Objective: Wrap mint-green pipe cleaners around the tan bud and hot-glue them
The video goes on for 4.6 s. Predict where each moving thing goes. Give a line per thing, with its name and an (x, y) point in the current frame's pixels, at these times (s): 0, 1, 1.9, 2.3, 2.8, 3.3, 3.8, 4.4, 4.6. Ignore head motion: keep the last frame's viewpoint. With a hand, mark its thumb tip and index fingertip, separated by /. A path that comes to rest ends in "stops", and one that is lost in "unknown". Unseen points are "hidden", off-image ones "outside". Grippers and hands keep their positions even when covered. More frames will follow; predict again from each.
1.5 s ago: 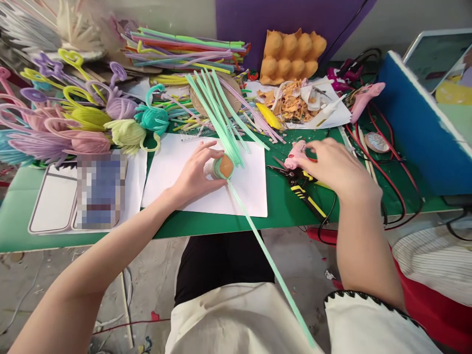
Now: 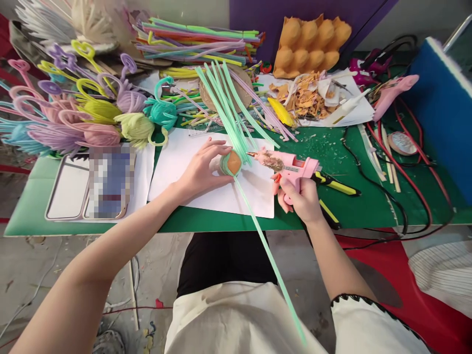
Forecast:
pink hot glue gun: (286, 167) (275, 180) (275, 180) (274, 181) (275, 180) (274, 181) (276, 180) stops
right hand: (280, 178)/(272, 181) (266, 193)/(271, 202) (265, 195)/(263, 197) (264, 195)/(281, 211) (265, 195)/(278, 210) (264, 195)/(276, 208) (263, 195)/(281, 209) (264, 194)/(276, 206) (266, 193)/(270, 201)

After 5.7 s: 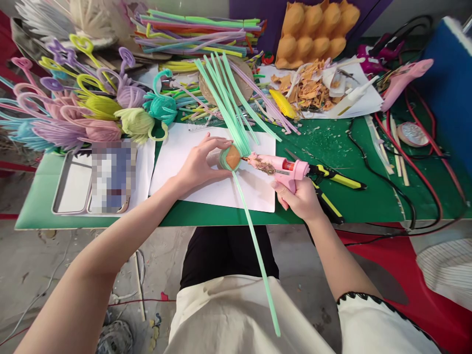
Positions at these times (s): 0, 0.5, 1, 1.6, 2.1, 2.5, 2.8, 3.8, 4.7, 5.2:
pink hot glue gun: (281, 168) (279, 166) (279, 164) (278, 164) (278, 161) (278, 159) (278, 158) (273, 154) (276, 158) (285, 164)
right hand: (270, 183)/(270, 190) (267, 183)/(285, 204) (268, 180)/(276, 199) (267, 179)/(268, 189) (266, 176)/(280, 198) (267, 174)/(269, 184) (267, 173)/(270, 185) (261, 169)/(270, 184) (264, 174)/(283, 195) (273, 178)/(281, 194)

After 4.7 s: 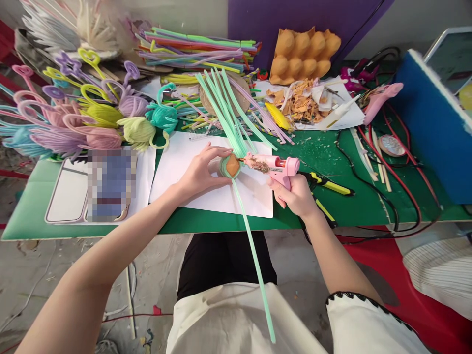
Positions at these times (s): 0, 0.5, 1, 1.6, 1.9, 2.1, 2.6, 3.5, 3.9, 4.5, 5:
pink hot glue gun: (274, 166) (282, 173) (339, 149) (321, 163) stops
right hand: (263, 182)/(281, 201) (271, 185)/(279, 200) (324, 168)/(330, 158) (284, 188)/(274, 173) (245, 195)/(232, 199) (248, 178)/(241, 180) (240, 151)/(245, 159) (236, 146)/(247, 156) (232, 146)/(241, 154) (226, 142)/(237, 152) (224, 139)/(237, 147)

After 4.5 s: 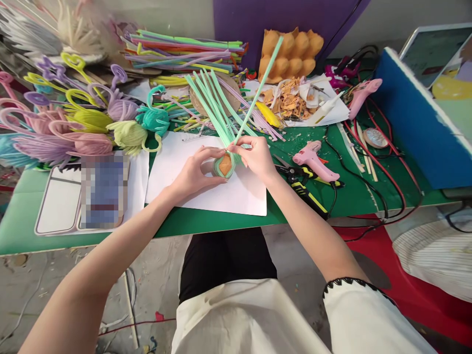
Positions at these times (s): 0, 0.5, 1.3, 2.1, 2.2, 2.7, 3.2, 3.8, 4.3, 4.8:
right hand: (219, 142)/(230, 151) (217, 140)/(230, 146) (208, 144)/(221, 146) (217, 140)/(221, 145) (224, 136)/(223, 141) (232, 162)/(230, 165) (231, 163)/(229, 166) (231, 160)/(228, 163) (232, 159)/(227, 162) (233, 154)/(226, 160)

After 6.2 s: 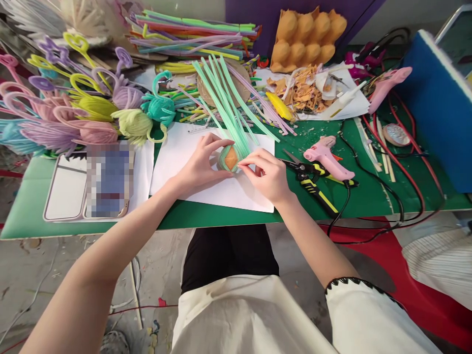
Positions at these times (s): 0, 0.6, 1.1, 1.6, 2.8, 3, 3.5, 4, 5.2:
tan bud wrapped with mint-green pipe cleaner: (230, 158) (230, 158) (229, 158) (229, 155) (236, 159) (234, 162) (236, 164) (236, 163) (247, 152)
left hand: (237, 176)/(236, 145) (236, 175)/(236, 145) (234, 173)/(236, 145) (223, 167)/(234, 147) (220, 167)/(239, 146) (228, 151)/(236, 150) (244, 150)/(216, 146) (245, 148)/(228, 155) (259, 140)/(250, 157)
right hand: (241, 164)/(239, 168) (239, 167)/(237, 173) (233, 160)/(240, 148) (218, 161)/(233, 154) (223, 162)/(237, 150) (224, 165)/(235, 152) (226, 166)/(237, 152) (226, 166)/(240, 153) (236, 158)/(253, 140)

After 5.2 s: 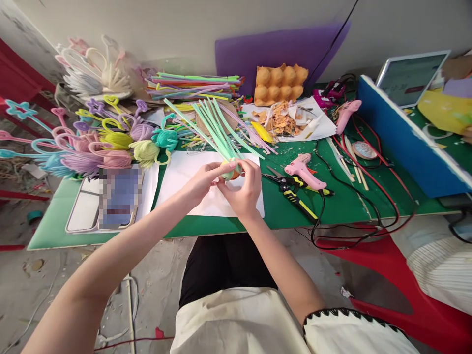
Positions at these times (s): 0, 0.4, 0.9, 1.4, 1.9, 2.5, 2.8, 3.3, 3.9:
tan bud wrapped with mint-green pipe cleaner: (232, 170) (230, 167) (215, 168) (218, 170) (220, 168) (222, 168) stops
left hand: (238, 161)/(235, 174) (238, 165)/(224, 160) (222, 179)/(215, 152) (221, 180)/(221, 158) (225, 182)/(220, 159) (228, 181)/(223, 163) (227, 181)/(224, 162) (226, 181)/(226, 161) (226, 181)/(228, 162)
right hand: (224, 175)/(235, 162) (223, 173)/(234, 160) (225, 178)/(225, 172) (228, 179)/(229, 179) (232, 173)/(234, 174) (231, 174)/(232, 174) (229, 170)/(231, 174) (229, 167)/(231, 169) (229, 167)/(232, 169)

